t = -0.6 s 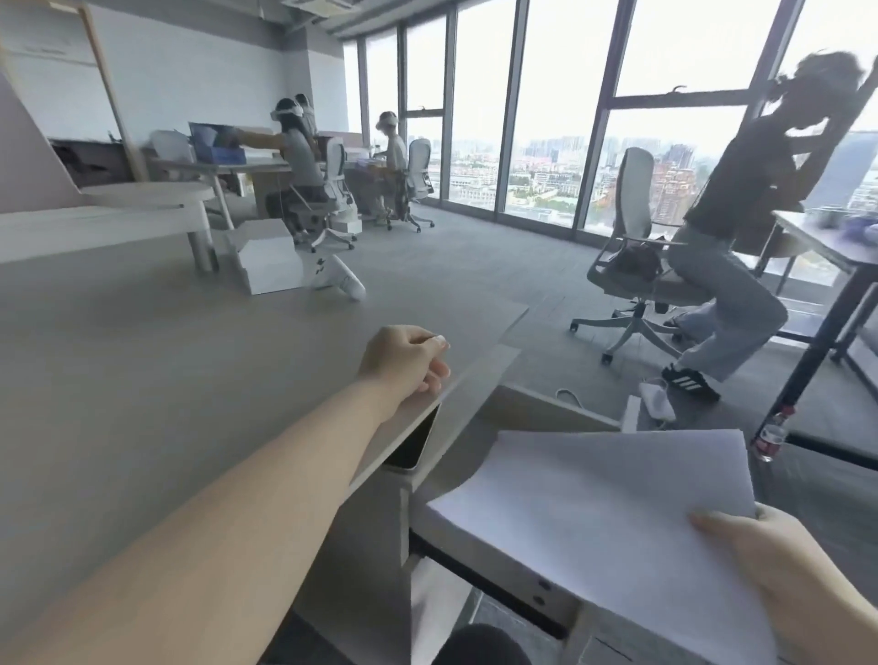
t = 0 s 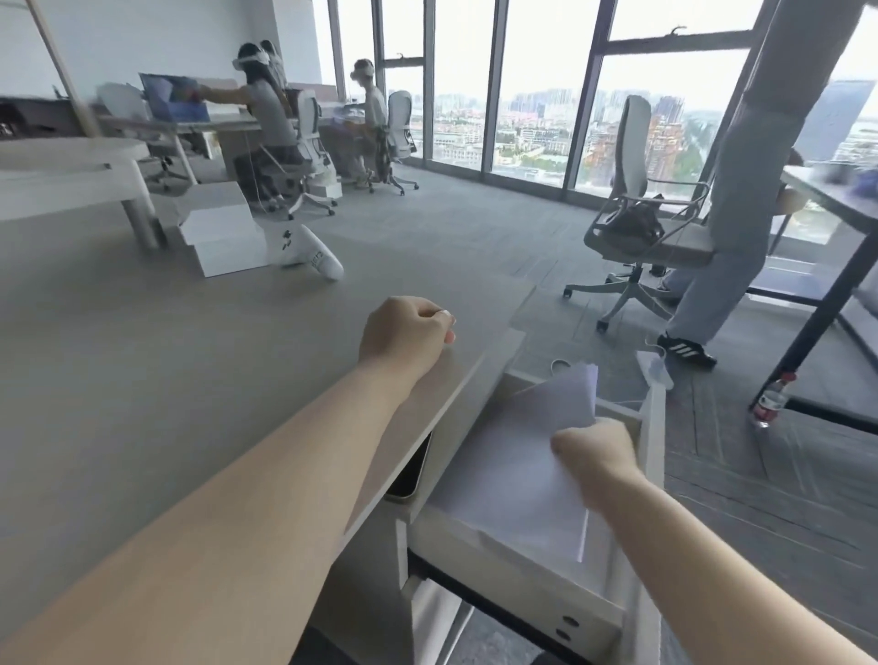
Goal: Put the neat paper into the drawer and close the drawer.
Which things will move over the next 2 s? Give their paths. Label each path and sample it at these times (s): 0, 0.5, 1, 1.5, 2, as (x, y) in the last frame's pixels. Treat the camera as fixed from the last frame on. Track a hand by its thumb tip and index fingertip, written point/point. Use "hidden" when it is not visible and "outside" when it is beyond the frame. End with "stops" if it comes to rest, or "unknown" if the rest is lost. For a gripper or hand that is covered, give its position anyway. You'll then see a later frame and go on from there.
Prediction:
white paper sheets: (521, 466) (505, 481) (506, 484) (506, 484) hidden
light gray desk drawer: (538, 510) (538, 510) (533, 513) (505, 488) (462, 462)
left hand: (446, 314)/(456, 327) (446, 311)/(456, 326) (445, 318)/(456, 332) (425, 321)/(432, 314) (439, 326)/(429, 304)
right hand: (561, 449)/(555, 445) (545, 486)/(543, 488) (639, 436)/(667, 411) (588, 444)/(565, 468) (491, 416)/(472, 431)

